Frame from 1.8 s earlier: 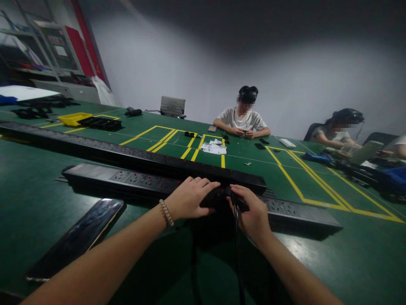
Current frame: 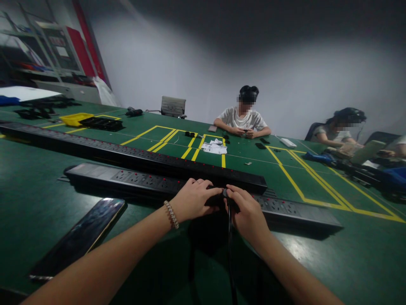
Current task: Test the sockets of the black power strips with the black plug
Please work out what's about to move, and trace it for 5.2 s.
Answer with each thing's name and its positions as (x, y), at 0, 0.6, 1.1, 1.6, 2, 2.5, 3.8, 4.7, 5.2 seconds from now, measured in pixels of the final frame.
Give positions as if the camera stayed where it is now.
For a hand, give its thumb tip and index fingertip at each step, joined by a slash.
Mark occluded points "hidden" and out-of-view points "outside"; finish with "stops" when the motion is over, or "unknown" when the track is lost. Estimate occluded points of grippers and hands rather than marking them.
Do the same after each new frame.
black plug with cable: (228, 195) (228, 194) (247, 193) (244, 197) (237, 194) (234, 194) (229, 196) (230, 194) (246, 191)
black power strip with red indicators: (198, 192) (198, 192) (197, 191) (181, 190) stops
left hand: (218, 207)/(222, 191) (217, 207)/(222, 190) (216, 208)/(222, 188) (210, 206)/(216, 180) (214, 209)/(221, 186) (214, 209)/(221, 186) (218, 209)/(225, 190) stops
right hand: (229, 200)/(223, 194) (232, 199)/(225, 193) (244, 194)/(248, 191) (240, 196)/(242, 191) (236, 197)/(234, 193) (235, 197)/(233, 197) (232, 199)/(227, 202) (233, 200)/(226, 196) (243, 195)/(245, 192)

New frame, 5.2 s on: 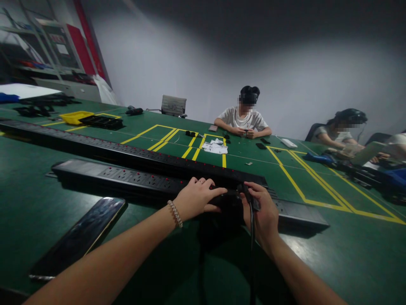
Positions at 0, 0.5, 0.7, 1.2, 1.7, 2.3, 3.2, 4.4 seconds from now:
black plug with cable: (247, 191) (245, 195) (242, 195) (237, 195) (232, 194) (232, 196) (233, 196) (239, 195)
black power strip with red indicators: (184, 190) (167, 185) (167, 186) (166, 186) (166, 186) (166, 186) (166, 186) (152, 182)
left hand: (220, 210)/(226, 191) (208, 204)/(214, 178) (215, 207)/(220, 182) (216, 208)/(223, 186) (218, 209)/(224, 187) (221, 209)/(226, 191) (223, 207)/(226, 190) (215, 208)/(218, 183)
right hand: (244, 196)/(247, 193) (241, 195)/(246, 193) (239, 196)/(241, 194) (237, 196)/(236, 195) (234, 197)/(230, 198) (234, 200)/(229, 201) (236, 202)/(228, 199) (237, 197)/(237, 193)

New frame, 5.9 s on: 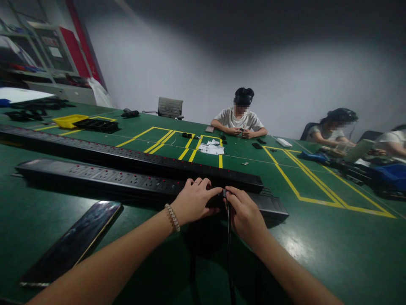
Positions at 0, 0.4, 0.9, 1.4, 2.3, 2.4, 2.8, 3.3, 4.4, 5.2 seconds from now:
black plug with cable: (226, 194) (226, 194) (245, 189) (239, 193) (230, 192) stops
black power strip with red indicators: (146, 185) (146, 185) (145, 183) (135, 181) stops
right hand: (229, 201)/(222, 197) (230, 201)/(222, 195) (243, 191)/(246, 190) (237, 194)/(237, 192) (232, 194)/(228, 194) (233, 194)/(228, 194) (233, 198)/(226, 196) stops

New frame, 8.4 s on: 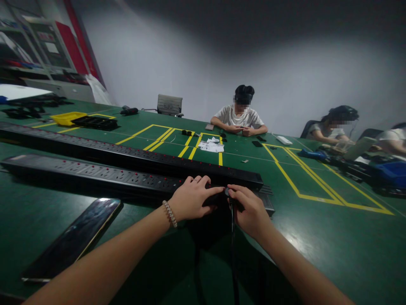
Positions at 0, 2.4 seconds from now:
black plug with cable: (229, 193) (254, 194)
black power strip with red indicators: (132, 180) (217, 187)
left hand: (214, 206)/(224, 188) (257, 197)/(260, 189)
right hand: (233, 199)/(227, 196) (251, 198)/(254, 191)

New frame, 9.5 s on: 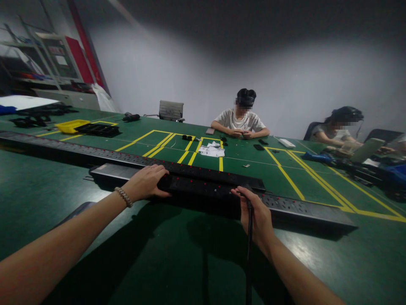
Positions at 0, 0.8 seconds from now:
black plug with cable: (246, 194) (255, 198)
black power strip with red indicators: (216, 195) (289, 208)
left hand: (169, 193)/(168, 176) (249, 204)/(239, 190)
right hand: (243, 199)/(238, 187) (252, 205)/(253, 191)

